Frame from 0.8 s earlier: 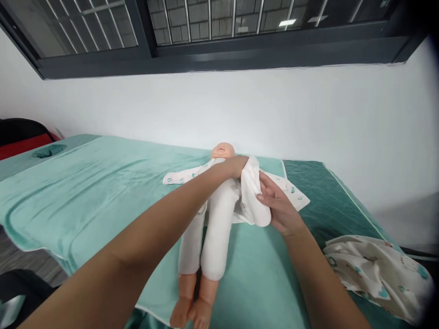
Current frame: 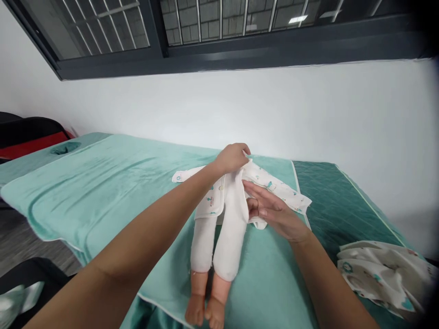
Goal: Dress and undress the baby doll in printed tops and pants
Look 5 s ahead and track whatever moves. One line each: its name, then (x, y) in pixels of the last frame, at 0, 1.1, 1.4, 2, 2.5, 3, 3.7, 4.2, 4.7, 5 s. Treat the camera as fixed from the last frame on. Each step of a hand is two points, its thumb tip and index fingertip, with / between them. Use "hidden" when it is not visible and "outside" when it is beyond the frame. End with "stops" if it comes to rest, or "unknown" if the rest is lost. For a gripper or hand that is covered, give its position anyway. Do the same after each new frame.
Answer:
printed baby top: (237, 181) (234, 190) (231, 189) (228, 189) (230, 187) (229, 190) (225, 191) (227, 193) (236, 190) (235, 190)
left hand: (245, 163)/(250, 159) (224, 159)/(227, 155) (192, 204)/(198, 200) (197, 224)/(204, 215) (197, 221)/(201, 219) (193, 217)/(197, 211) (189, 219)/(191, 218) (186, 216)/(188, 214) stops
right hand: (260, 210)/(245, 182) (258, 191)/(255, 186) (255, 192)/(253, 177) (239, 188)/(241, 173) (252, 224)/(256, 218) (253, 227)/(254, 207) (256, 238)/(248, 219) (281, 224)/(289, 210) (307, 198)/(315, 199) (299, 200)/(309, 201)

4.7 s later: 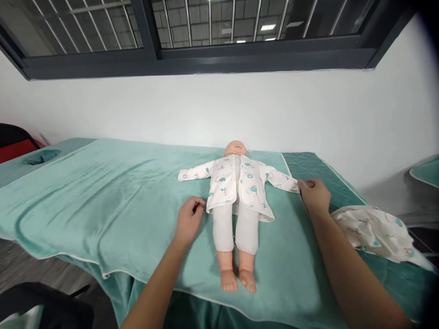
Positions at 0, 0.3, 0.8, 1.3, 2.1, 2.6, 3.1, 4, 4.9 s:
baby doll: (237, 194) (237, 194) (237, 194) (237, 194) (237, 194) (237, 194) (237, 194) (237, 193) (243, 181)
printed baby top: (239, 181) (238, 181) (237, 180) (236, 181) (236, 181) (237, 181) (237, 180) (240, 182) (244, 169)
left hand: (201, 206)/(205, 205) (200, 207)/(205, 206) (201, 207)/(206, 206) (201, 207)/(206, 206) (201, 207)/(206, 206) (201, 207)/(206, 207) (201, 207)/(207, 207) (212, 178)/(216, 183) (213, 162)/(218, 163)
right hand: (299, 180)/(305, 181) (293, 182)/(300, 183) (295, 182)/(303, 182) (294, 182)/(299, 181) (294, 183)/(301, 181) (302, 177)/(305, 172) (301, 181)/(302, 170) (262, 178)/(261, 179) (268, 164)/(258, 168)

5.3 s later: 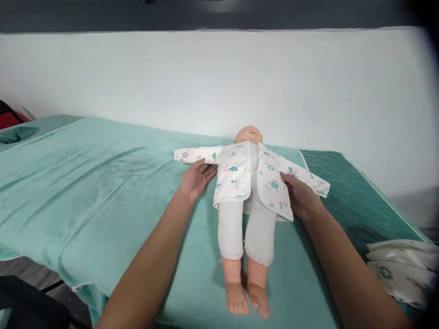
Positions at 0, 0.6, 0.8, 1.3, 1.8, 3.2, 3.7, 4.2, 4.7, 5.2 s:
printed baby top: (252, 172) (250, 174) (251, 174) (258, 178) (260, 181) (339, 250) hidden hidden hidden hidden
printed baby pants: (403, 270) (403, 270) (403, 270) (403, 270) (403, 270) (412, 264) (424, 281) outside outside hidden
left hand: (206, 160)/(208, 158) (182, 159)/(173, 155) (184, 160)/(171, 152) (231, 180)/(233, 172) (233, 198)/(231, 194) (209, 205)/(213, 199) (259, 312)/(270, 304) outside/(277, 297) unknown
right hand: (277, 175)/(272, 171) (283, 176)/(277, 174) (280, 177)/(275, 177) (274, 213)/(279, 201) (307, 202)/(301, 205) outside unknown

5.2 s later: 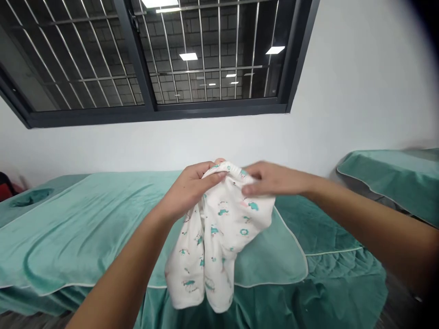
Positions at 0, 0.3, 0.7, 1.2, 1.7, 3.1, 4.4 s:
baby doll: (220, 161) (220, 161) (220, 161) (220, 161) (220, 161) (223, 189) (223, 185)
printed baby pants: (216, 228) (229, 224) (226, 221) (227, 215) (226, 216) (230, 229) (222, 213)
left hand: (228, 176)/(224, 183) (241, 205)/(239, 202) (231, 195)/(233, 191) (225, 207)/(228, 198) (230, 203)/(234, 198) (234, 221)/(239, 209) (226, 198)/(222, 196)
right hand: (240, 191)/(244, 194) (237, 186)/(233, 189) (235, 216)/(228, 211) (238, 189)/(226, 192) (233, 191)/(228, 189) (246, 217)/(243, 211) (239, 203)/(238, 195)

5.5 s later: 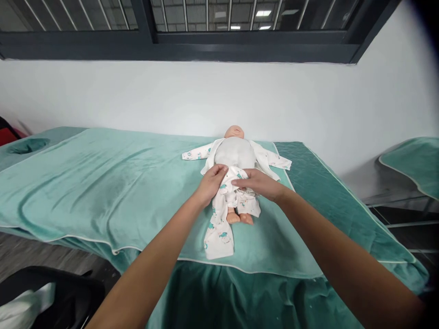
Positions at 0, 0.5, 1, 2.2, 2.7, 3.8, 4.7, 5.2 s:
printed baby pants: (230, 198) (233, 198) (227, 200) (232, 192) (232, 195) (242, 211) (230, 221) (231, 217)
left hand: (230, 167)/(229, 171) (238, 180)/(237, 175) (226, 163)/(228, 172) (221, 172)/(229, 169) (230, 173)/(227, 166) (238, 207)/(231, 200) (218, 221)/(214, 218) (228, 227)/(222, 209)
right hand: (235, 183)/(234, 184) (240, 166)/(235, 169) (232, 192)/(228, 188) (238, 171)/(231, 171) (232, 174)/(231, 179) (233, 195)/(231, 189) (231, 206)/(232, 200) (229, 198)/(231, 199)

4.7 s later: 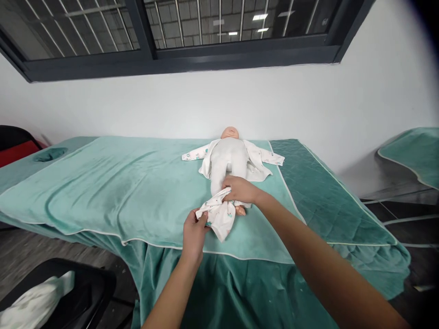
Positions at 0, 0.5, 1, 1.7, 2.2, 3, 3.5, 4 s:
printed baby pants: (222, 212) (222, 208) (219, 201) (221, 190) (221, 189) (222, 192) (223, 198) (221, 192)
left hand: (210, 211)/(208, 210) (218, 215)/(215, 202) (209, 196)/(210, 192) (203, 192)/(201, 193) (209, 191)/(209, 193) (200, 171)/(201, 170) (211, 193)/(215, 187) (206, 174)/(207, 173)
right hand: (223, 199)/(224, 194) (221, 192)/(223, 193) (223, 185)/(221, 187) (222, 173)/(223, 179) (223, 174)/(223, 178) (226, 177)/(226, 182) (237, 188)/(239, 186) (239, 186)/(237, 185)

